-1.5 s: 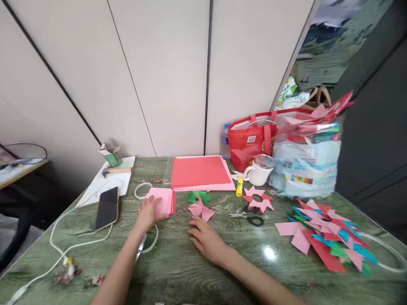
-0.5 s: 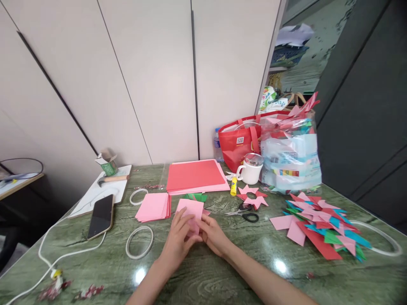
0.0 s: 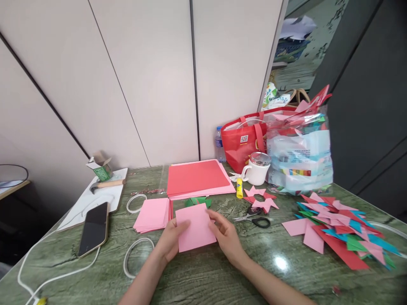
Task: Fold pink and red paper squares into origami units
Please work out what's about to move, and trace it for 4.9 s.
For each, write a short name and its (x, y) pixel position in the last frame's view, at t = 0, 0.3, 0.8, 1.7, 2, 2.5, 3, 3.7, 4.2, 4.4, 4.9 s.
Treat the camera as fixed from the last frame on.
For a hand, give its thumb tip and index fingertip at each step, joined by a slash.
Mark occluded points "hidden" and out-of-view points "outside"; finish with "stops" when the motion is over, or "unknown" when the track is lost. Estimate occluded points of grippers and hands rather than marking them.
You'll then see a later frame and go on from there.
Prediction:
pink paper square: (195, 227) (193, 229) (204, 224) stops
left hand: (192, 221)/(195, 217) (191, 223)/(193, 218) (197, 231)/(197, 209) (199, 227)/(198, 216) stops
right hand: (210, 222)/(207, 211) (202, 236)/(197, 230) (211, 219)/(212, 221) stops

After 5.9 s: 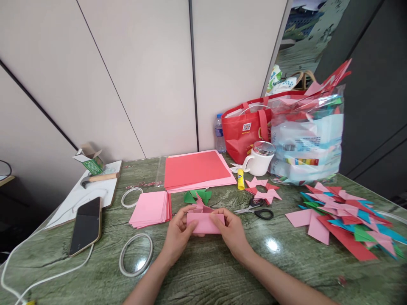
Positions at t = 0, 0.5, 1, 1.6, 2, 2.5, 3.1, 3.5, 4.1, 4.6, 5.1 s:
pink paper square: (205, 223) (205, 224) (205, 223) (206, 223) (206, 223) (206, 224) (205, 220) (203, 218) (202, 218) (201, 217) (197, 213)
left hand: (200, 221)/(197, 207) (200, 223)/(204, 215) (199, 223)/(204, 214) (203, 229)/(204, 213) (202, 228)/(203, 214) (202, 227)/(204, 219) (201, 226)/(202, 216) (199, 224)/(199, 214) (199, 226)/(199, 212) (201, 228)/(196, 209) (198, 222)/(192, 205)
right hand: (211, 214)/(212, 219) (212, 214)/(211, 218) (212, 214)/(211, 217) (212, 214)/(211, 217) (212, 214)/(211, 217) (212, 214)/(211, 217) (205, 229)/(207, 215) (204, 228)/(206, 216) (205, 227)/(207, 215) (206, 225)/(209, 212) (211, 217)/(214, 208)

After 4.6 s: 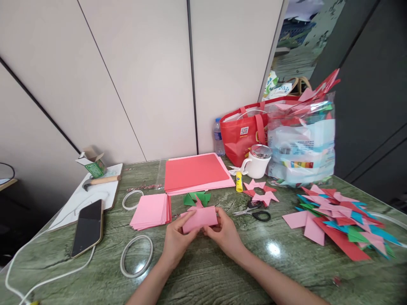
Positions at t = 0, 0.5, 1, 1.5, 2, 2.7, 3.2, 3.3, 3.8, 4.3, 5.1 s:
pink paper square: (200, 219) (196, 215) (195, 216) (195, 216) (189, 210) (201, 216) (199, 216) (199, 217) (202, 214) (203, 212) (198, 220)
left hand: (199, 229)/(195, 210) (196, 223)/(191, 207) (197, 224)/(191, 208) (198, 224)/(190, 207) (191, 218)/(184, 202) (201, 227)/(197, 209) (199, 226)/(196, 207) (197, 227)/(196, 208) (195, 222)/(193, 203) (185, 210)/(184, 204) (192, 216)/(185, 201)
right hand: (205, 227)/(208, 214) (209, 219)/(213, 210) (210, 221)/(213, 210) (210, 220)/(214, 212) (214, 211)/(216, 213) (205, 225)/(203, 225) (205, 225)/(202, 224) (205, 224)/(202, 223) (207, 222)/(204, 214) (210, 218)/(213, 200) (201, 236)/(202, 226)

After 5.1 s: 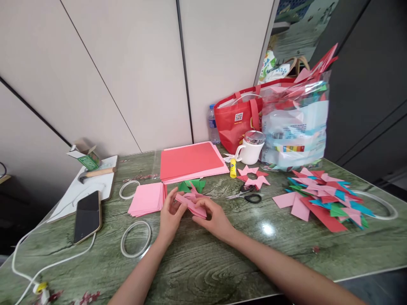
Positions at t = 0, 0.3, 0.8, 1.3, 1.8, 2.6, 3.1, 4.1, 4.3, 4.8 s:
left hand: (185, 202)/(179, 189) (187, 203)/(181, 189) (185, 204)/(184, 193) (183, 202)/(185, 198) (175, 200)/(194, 198) (194, 214)/(194, 199) (194, 213)/(192, 200) (193, 212)/(192, 202) (194, 211)/(193, 202) (191, 208)/(191, 198)
right hand: (194, 219)/(195, 210) (193, 222)/(193, 201) (201, 206)/(200, 196) (201, 208)/(192, 206) (200, 205)/(201, 205) (201, 207)/(204, 195) (202, 205)/(203, 200) stops

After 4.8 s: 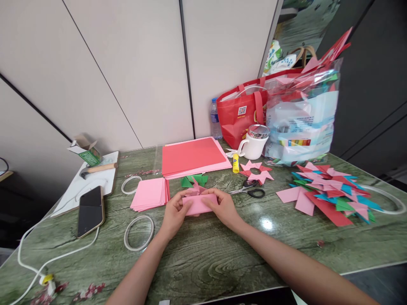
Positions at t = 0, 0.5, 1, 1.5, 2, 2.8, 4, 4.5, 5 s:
left hand: (194, 202)/(193, 193) (195, 202)/(195, 197) (194, 202)/(195, 195) (191, 202)/(194, 196) (194, 204)/(198, 199) (201, 210)/(200, 198) (195, 203)/(195, 197) (200, 209)/(196, 196) (196, 206)/(192, 192)
right hand: (204, 200)/(203, 197) (204, 200)/(204, 192) (204, 199)/(205, 194) (201, 197)/(201, 198) (201, 198)/(198, 197) (202, 197)/(200, 196) (203, 205)/(200, 204) (202, 209)/(201, 203) (208, 202)/(204, 194)

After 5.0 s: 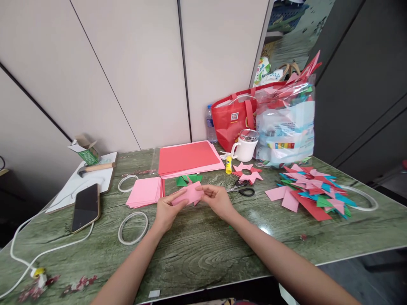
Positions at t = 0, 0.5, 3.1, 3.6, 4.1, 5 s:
pink paper square: (188, 195) (189, 197) (198, 196) (199, 195) (199, 192) (194, 195)
left hand: (188, 201)/(186, 189) (189, 202)/(187, 188) (194, 203)/(195, 194) (193, 203)/(194, 195) (195, 201)/(197, 196) (190, 200)/(186, 196)

